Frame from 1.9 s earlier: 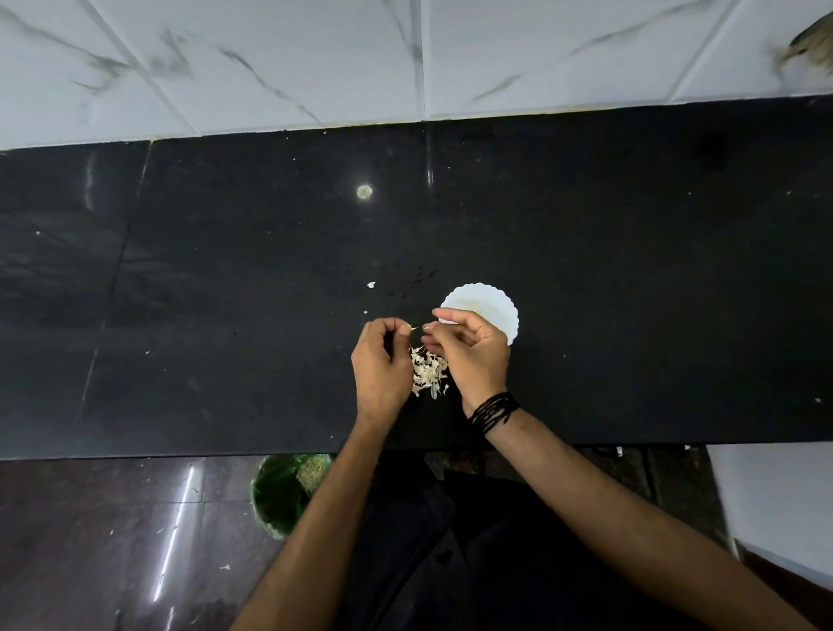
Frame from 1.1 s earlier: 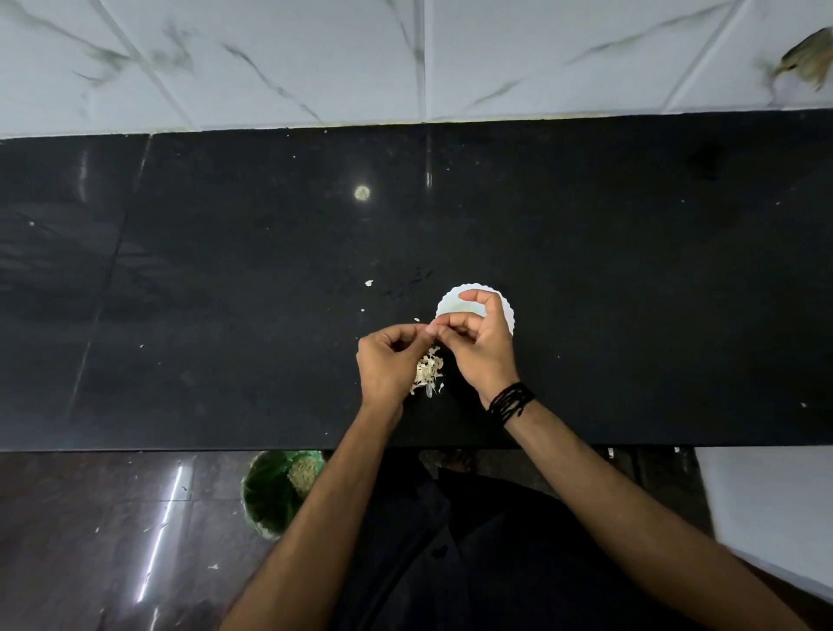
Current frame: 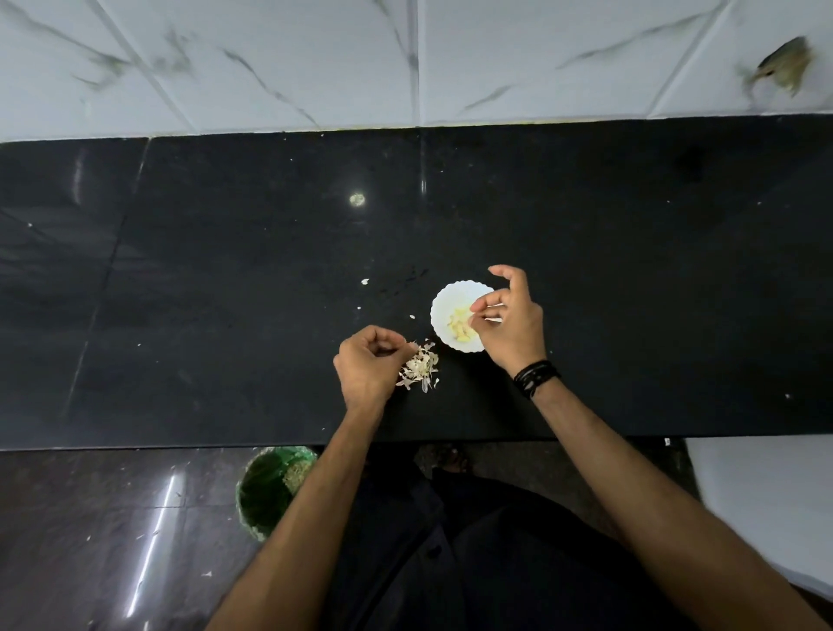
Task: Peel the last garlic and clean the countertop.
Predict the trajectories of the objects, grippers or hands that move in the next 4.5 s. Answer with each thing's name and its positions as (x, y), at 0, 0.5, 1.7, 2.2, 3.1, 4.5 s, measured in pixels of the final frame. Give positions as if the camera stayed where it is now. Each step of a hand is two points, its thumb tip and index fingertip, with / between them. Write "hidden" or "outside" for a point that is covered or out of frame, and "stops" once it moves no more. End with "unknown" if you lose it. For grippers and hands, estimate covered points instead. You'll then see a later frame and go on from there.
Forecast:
pile of garlic peels: (419, 367) (419, 367) (395, 355) (385, 345) (346, 335) (257, 495)
left hand: (415, 345)/(403, 343) (403, 343)/(400, 343) (363, 352)/(380, 324) (362, 317)/(367, 290) (330, 353)/(324, 317) (217, 532)/(222, 516)
right hand: (476, 320)/(489, 274) (468, 324)/(447, 295) (380, 380)/(432, 353) (364, 368)/(414, 334) (347, 331)/(361, 333) (266, 483)/(259, 488)

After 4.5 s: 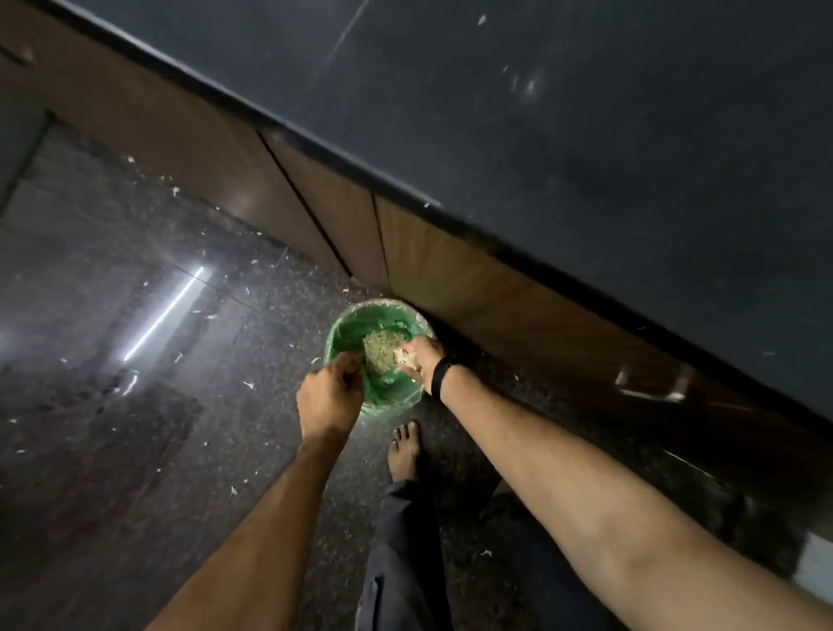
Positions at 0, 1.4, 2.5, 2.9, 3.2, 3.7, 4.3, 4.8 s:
pile of garlic peels: (405, 356) outside (767, 231) (733, 255) (759, 244) (736, 260) (701, 258) (732, 271)
left hand: (352, 374)/(361, 358) (757, 207)/(711, 128) (768, 243)/(754, 171) (787, 249)/(783, 181) (744, 105)/(717, 37) (797, 258)/(818, 185) (765, 214)/(764, 160) (731, 272)/(718, 214)
right hand: (412, 346)/(400, 347) outside (759, 283)/(823, 220) outside (815, 260)/outside (780, 274)/(804, 207) (718, 286)/(769, 201) (811, 309)/(771, 283)

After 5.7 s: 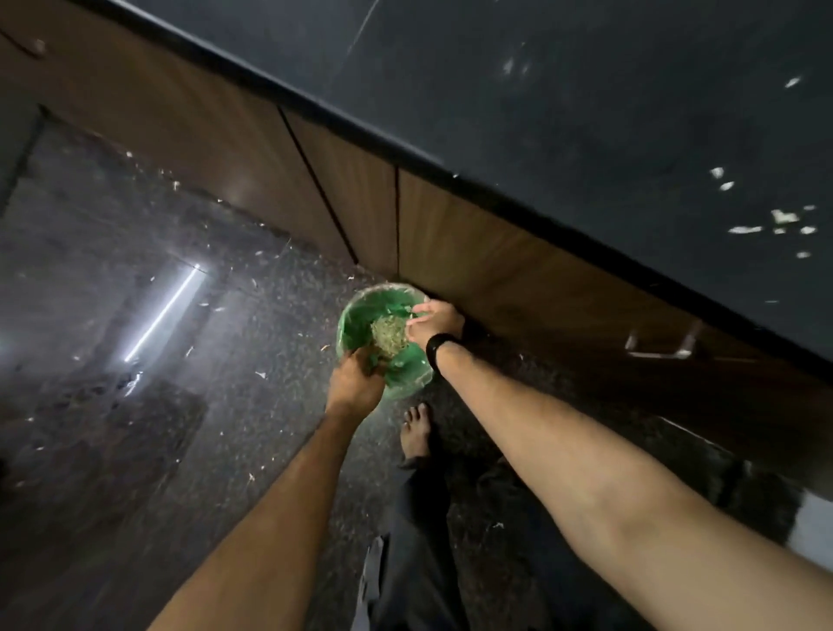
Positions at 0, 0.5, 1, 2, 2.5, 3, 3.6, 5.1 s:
left hand: (380, 366)/(374, 352) (372, 287)/(409, 322) (624, 188)/(614, 121) (591, 163)/(573, 98) (445, 202)/(438, 141) (539, 134)/(514, 57) (547, 118)/(527, 38) (702, 121)/(682, 48)
right hand: (409, 333)/(410, 323) (388, 346)/(395, 340) (797, 230)/(805, 188) (625, 215)/(708, 146) (414, 354)/(426, 295) (710, 196)/(796, 149) (546, 235)/(568, 165) outside

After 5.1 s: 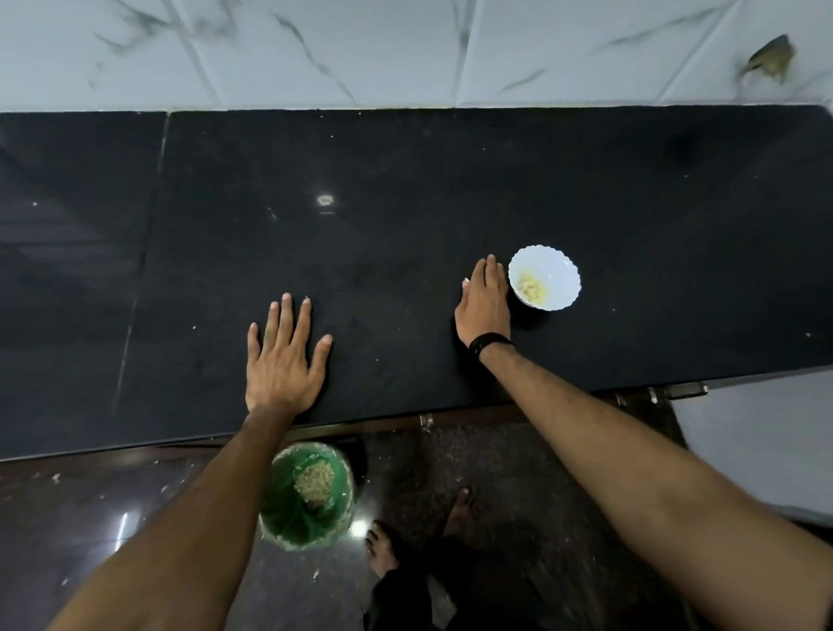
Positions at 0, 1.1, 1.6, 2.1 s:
left hand: (324, 337)/(301, 302) (298, 354)/(285, 315) (285, 369)/(276, 329) (282, 378)/(260, 336)
right hand: (471, 284)/(486, 261) (268, 452)/(262, 449) (305, 471)/(339, 398) (278, 452)/(281, 440)

